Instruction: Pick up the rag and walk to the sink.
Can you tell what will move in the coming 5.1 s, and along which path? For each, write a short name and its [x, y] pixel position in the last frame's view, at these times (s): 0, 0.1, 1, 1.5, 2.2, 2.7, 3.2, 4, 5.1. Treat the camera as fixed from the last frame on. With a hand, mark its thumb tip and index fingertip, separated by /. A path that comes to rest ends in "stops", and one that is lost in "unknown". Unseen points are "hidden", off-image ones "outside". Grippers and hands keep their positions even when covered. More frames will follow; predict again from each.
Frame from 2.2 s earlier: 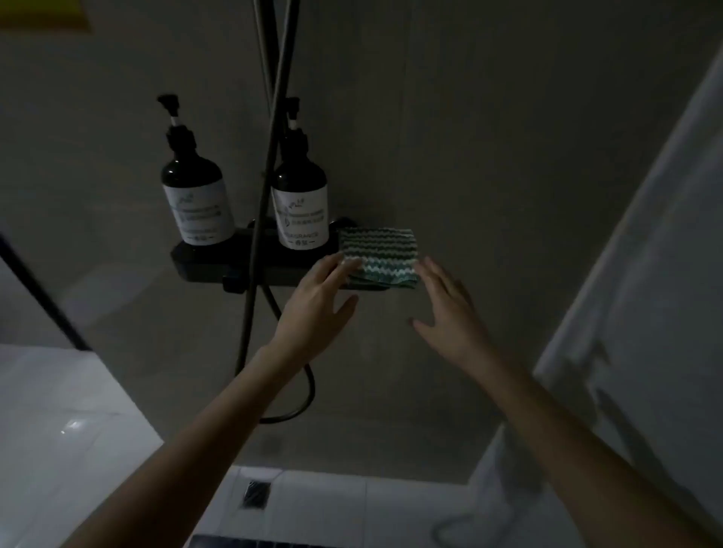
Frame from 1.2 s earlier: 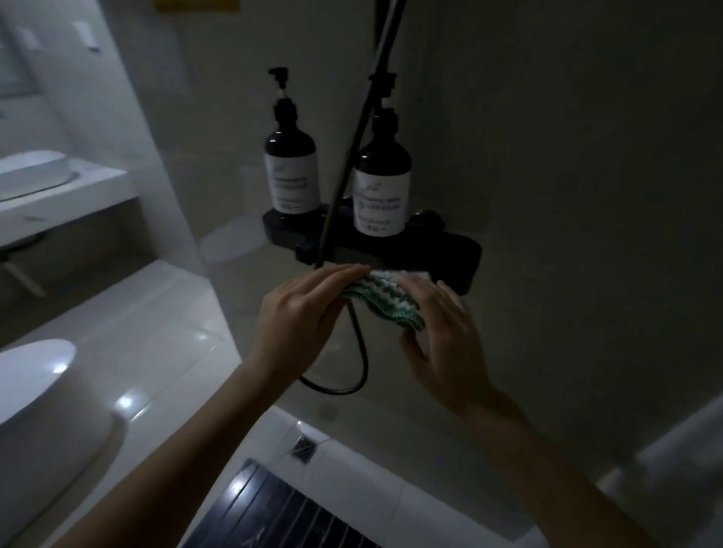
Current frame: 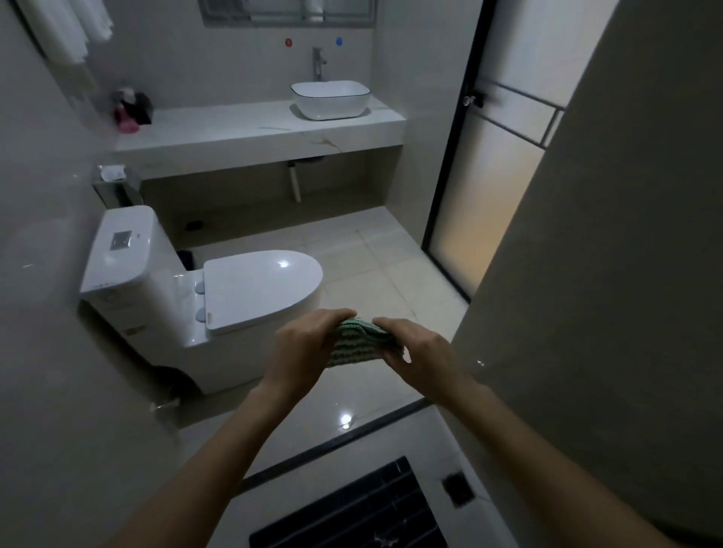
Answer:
green and white zigzag rag: [359, 341] [352, 312] [361, 158] [343, 112] [304, 76] [258, 45] [241, 14] outside outside
left hand: [349, 340]/[351, 313] [341, 314]/[342, 289] [353, 160]/[356, 153] [335, 115]/[339, 106] [297, 81]/[297, 75] [253, 38]/[253, 41] [235, 6]/[233, 8] outside outside
right hand: [376, 348]/[374, 319] [364, 330]/[364, 297] [375, 162]/[368, 158] [355, 117]/[350, 113] [310, 73]/[305, 75] [265, 45]/[263, 43] [247, 10]/[245, 10] outside outside

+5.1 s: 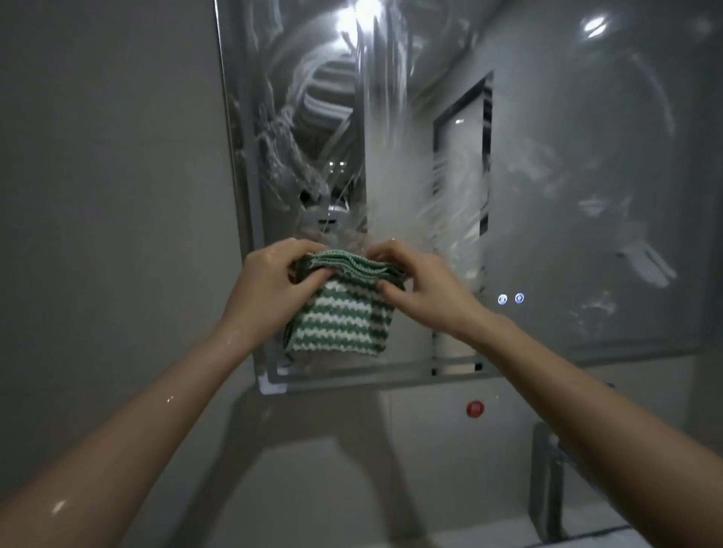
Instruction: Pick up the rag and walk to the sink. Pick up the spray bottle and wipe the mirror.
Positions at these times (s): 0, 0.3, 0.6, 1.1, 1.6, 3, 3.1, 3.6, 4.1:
green and white zigzag rag: [342, 305] [332, 373] [322, 409] [322, 501] outside outside outside outside outside
left hand: [331, 269]/[332, 251] [325, 342]/[327, 327] [315, 383]/[318, 370] [304, 477]/[304, 462] outside outside outside outside outside
right hand: [380, 282]/[366, 257] [349, 373]/[342, 324] [331, 405]/[324, 373] [333, 479]/[323, 465] outside outside outside outside outside

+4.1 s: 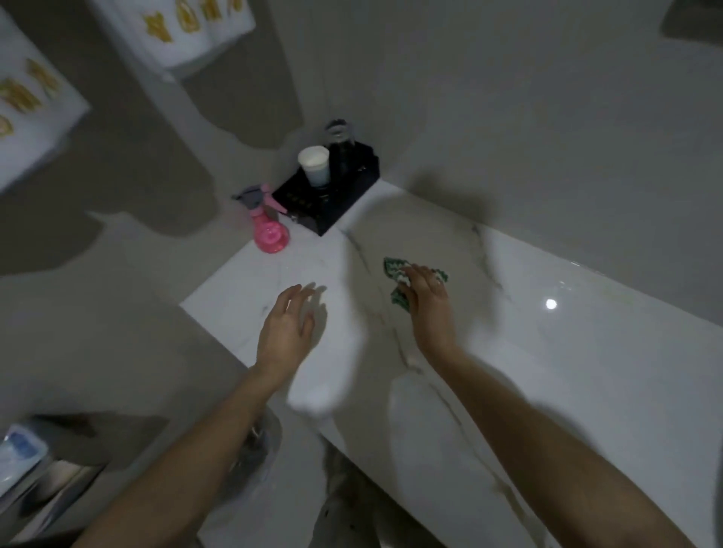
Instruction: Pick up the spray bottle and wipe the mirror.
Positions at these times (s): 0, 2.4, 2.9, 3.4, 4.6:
green and white zigzag rag: [409, 279] hidden [372, 246] [513, 187] hidden
pink spray bottle: [265, 224] hidden [282, 233] [381, 180] hidden

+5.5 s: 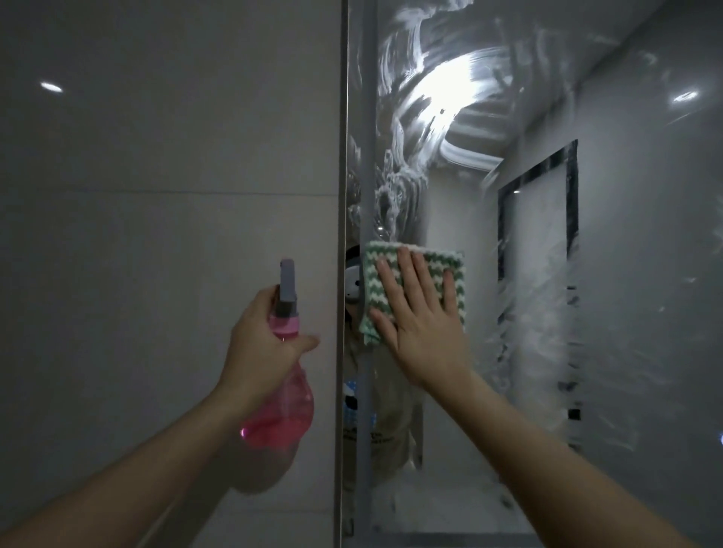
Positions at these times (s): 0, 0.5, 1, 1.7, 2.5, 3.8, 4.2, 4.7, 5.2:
green and white zigzag rag: [415, 292] [395, 127] [399, 7] [388, 128] [405, 323] [481, 112] [457, 318] [419, 487] [371, 278]
pink spray bottle: [280, 379] [272, 201] [278, 103] [283, 220] [300, 339] [311, 212] [328, 383] outside [287, 388]
left hand: [318, 335]/[299, 295] [302, 173]/[292, 135] [309, 89]/[306, 64] [319, 200]/[312, 167] [323, 304]/[315, 263] [343, 179]/[330, 142] [356, 346]/[350, 308] [308, 510]/[300, 452] [317, 362]/[300, 320]
right hand: [374, 304]/[386, 260] [359, 134]/[366, 84] [358, 2]/outside [350, 137]/[359, 89] [370, 335]/[374, 291] [443, 116]/[459, 67] [416, 333]/[429, 284] [375, 499]/[396, 452] [331, 294]/[343, 251]

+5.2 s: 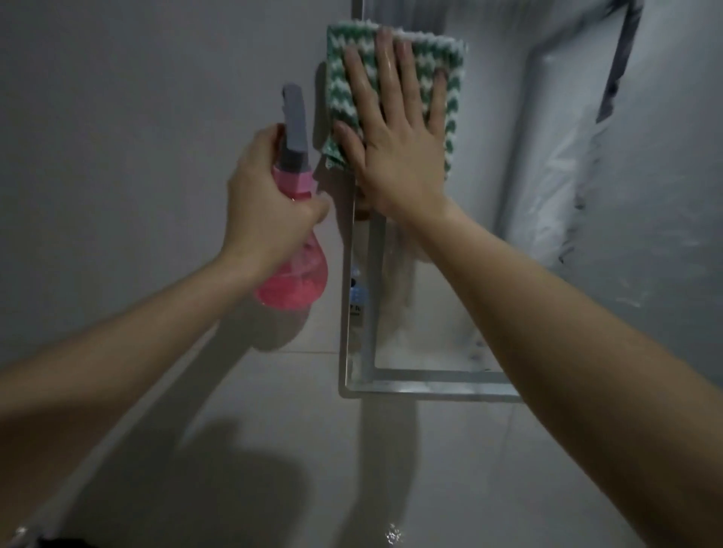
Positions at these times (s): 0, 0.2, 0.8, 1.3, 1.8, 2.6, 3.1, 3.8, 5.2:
green and white zigzag rag: [394, 99] [394, 122] [381, 353] [468, 353] [659, 346] [460, 345] [451, 307] outside [646, 124]
pink spray bottle: [293, 226] [279, 243] [291, 419] [411, 419] [557, 422] [395, 424] [409, 367] [648, 361] [551, 241]
left hand: [327, 200]/[306, 144] [315, 220]/[288, 162] [318, 400]/[296, 343] [434, 396]/[416, 353] [589, 395]/[540, 344] [410, 393]/[394, 349] [433, 342]/[407, 294] [679, 336]/[636, 288] [573, 216]/[578, 146]
right hand: [342, 119]/[359, 59] [344, 140]/[363, 83] [342, 367]/[356, 331] [440, 371]/[443, 333] [615, 359]/[631, 321] [420, 367]/[436, 325] [430, 335]/[418, 294] [690, 280]/[697, 235] [611, 144]/[619, 85]

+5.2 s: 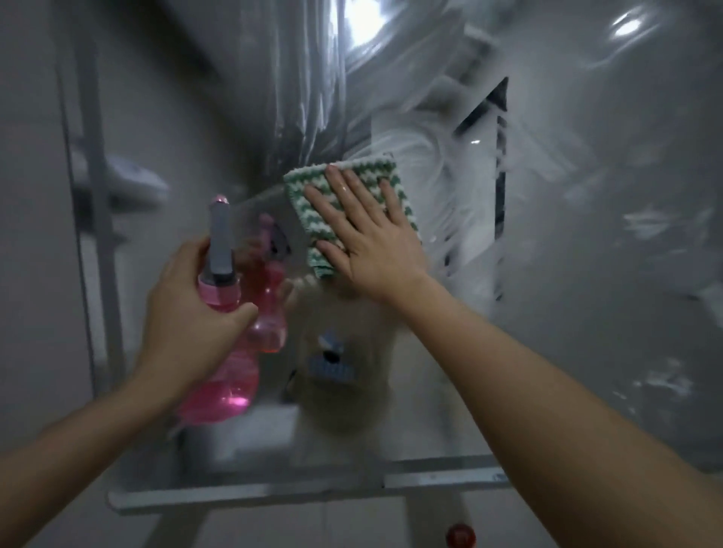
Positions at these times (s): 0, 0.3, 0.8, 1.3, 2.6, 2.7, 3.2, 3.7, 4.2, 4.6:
green and white zigzag rag: [352, 215] [490, 231] [468, 265] [279, 229] [534, 147] [502, 125] [222, 79] [216, 84] [474, 74] [474, 39]
pink spray bottle: [220, 333] [345, 327] [302, 320] [126, 319] [396, 241] [358, 203] [85, 198] [108, 212] [321, 188] [273, 108]
left hand: [254, 306]/[235, 245] [371, 297]/[364, 241] [332, 291]/[319, 231] [178, 286]/[151, 224] [423, 212]/[430, 143] [387, 174]/[389, 106] [140, 156]/[101, 97] [135, 165]/[104, 112] [346, 156]/[344, 89] [300, 70]/[299, 8]
right hand: [323, 234]/[318, 186] [453, 243]/[459, 195] [425, 263]/[453, 224] [238, 248]/[243, 198] [487, 147]/[513, 95] [454, 116]/[487, 64] [171, 84]/[183, 29] [170, 98]/[154, 40] [439, 79]/[449, 16] [428, 20]/outside

